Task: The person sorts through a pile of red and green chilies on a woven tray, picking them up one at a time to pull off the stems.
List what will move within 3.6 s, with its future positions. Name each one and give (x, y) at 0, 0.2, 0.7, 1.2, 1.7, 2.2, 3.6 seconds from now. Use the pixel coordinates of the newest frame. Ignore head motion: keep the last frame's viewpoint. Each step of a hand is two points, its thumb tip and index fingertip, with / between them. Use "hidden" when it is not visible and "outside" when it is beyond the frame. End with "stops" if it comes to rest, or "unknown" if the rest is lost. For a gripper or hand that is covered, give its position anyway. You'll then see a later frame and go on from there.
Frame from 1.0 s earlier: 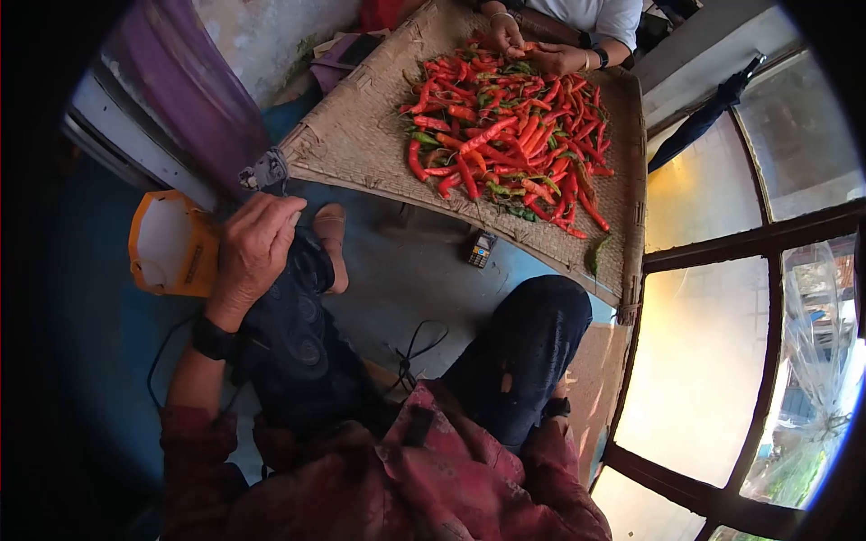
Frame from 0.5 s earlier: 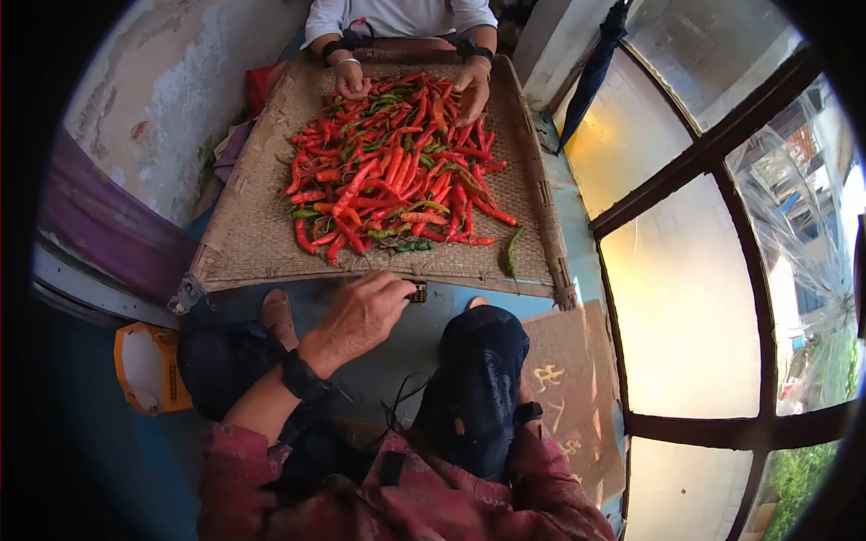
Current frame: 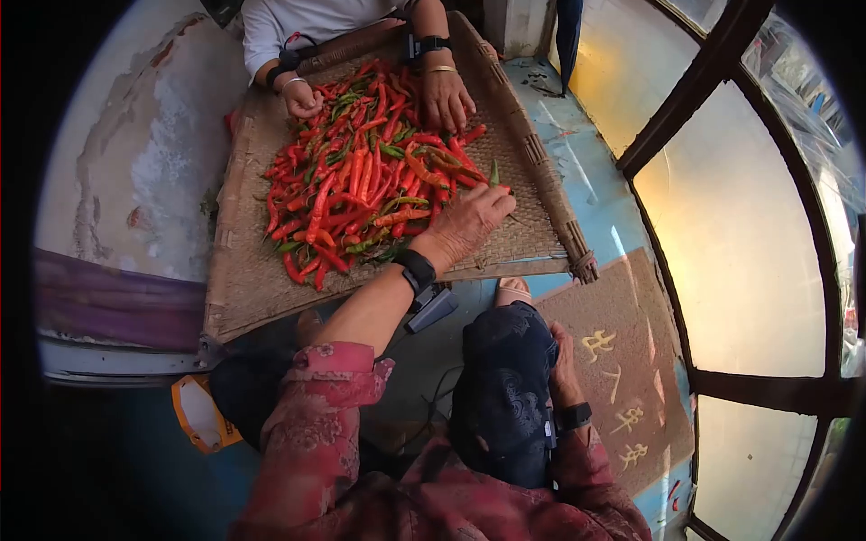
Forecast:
green chili: (495, 181) (427, 125) hidden hidden hidden hidden hidden
left hand: (490, 214)/(509, 200) (434, 174)/(450, 148) (394, 432)/(403, 421) (394, 441)/(402, 430) (395, 436)/(397, 433) (408, 448)/(416, 432) (400, 465)/(411, 454)
right hand: (541, 327)/(533, 337) (545, 334)/(545, 320) (538, 342)/(536, 318) (513, 345)/(515, 321) (520, 352)/(526, 323) (521, 372)/(522, 338) (573, 352)/(564, 338)

